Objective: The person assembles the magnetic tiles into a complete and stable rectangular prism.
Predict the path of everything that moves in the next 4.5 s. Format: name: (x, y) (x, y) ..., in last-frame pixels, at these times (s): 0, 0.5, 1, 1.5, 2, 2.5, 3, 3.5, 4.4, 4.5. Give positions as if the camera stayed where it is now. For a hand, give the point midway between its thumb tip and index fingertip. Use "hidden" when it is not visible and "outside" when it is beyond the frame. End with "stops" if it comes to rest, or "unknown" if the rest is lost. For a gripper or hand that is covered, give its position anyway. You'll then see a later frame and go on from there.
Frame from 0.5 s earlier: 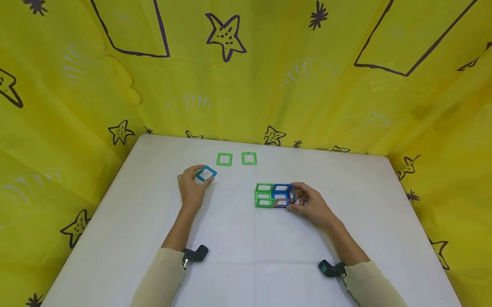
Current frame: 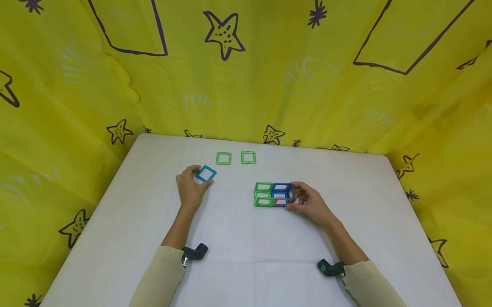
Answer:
blue square magnetic tile: (205, 174) (215, 175) (218, 180) (219, 181) (222, 182) (225, 182) (235, 184) (243, 187) (251, 191) (251, 190)
left hand: (208, 174) (216, 174) (221, 179) (224, 181) (228, 183) (232, 183) (240, 188) (247, 190) (256, 193) (256, 193)

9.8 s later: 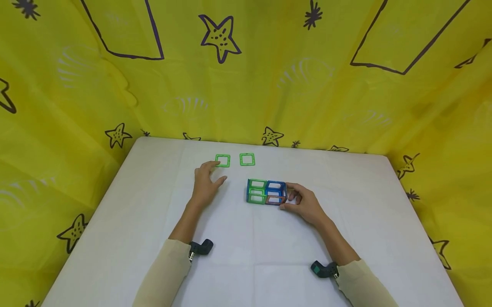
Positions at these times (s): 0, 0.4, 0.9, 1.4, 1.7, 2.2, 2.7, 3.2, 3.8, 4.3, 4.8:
green square magnetic tile: (222, 160) (222, 160) (222, 160) (222, 160) (222, 161) (222, 162) (222, 164) (225, 166) (227, 169) (240, 170) (252, 179)
left hand: (226, 170) (223, 168) (222, 163) (225, 160) (226, 160) (226, 162) (226, 164) (229, 166) (232, 169) (244, 171) (256, 179)

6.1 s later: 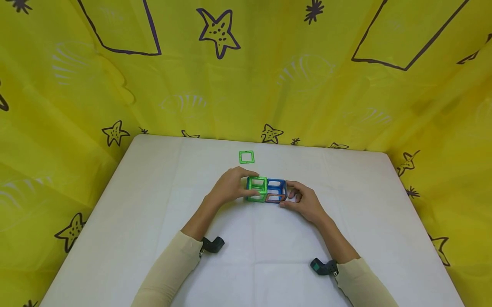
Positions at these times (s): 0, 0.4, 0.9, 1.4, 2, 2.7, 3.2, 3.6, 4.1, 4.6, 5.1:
green square magnetic tile: (247, 157) (247, 157) (247, 157) (247, 157) (247, 157) (247, 157) (247, 157) (245, 161) (244, 165) stops
left hand: (262, 186) (262, 186) (263, 187) (255, 168) (248, 165) (244, 160) (248, 158) (247, 164) stops

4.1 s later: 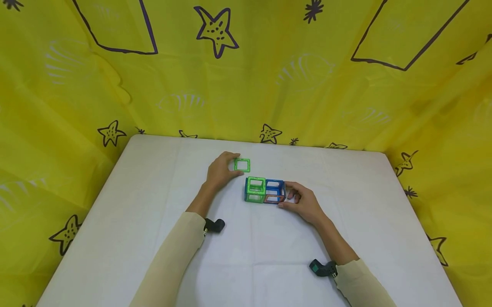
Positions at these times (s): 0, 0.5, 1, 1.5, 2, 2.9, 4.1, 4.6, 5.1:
green square magnetic tile: (242, 165) (243, 167) (242, 167) (245, 166) (255, 164) (274, 178) (276, 187) stops
left hand: (245, 164) (245, 167) (245, 167) (249, 165) (260, 164) (278, 179) (280, 187) stops

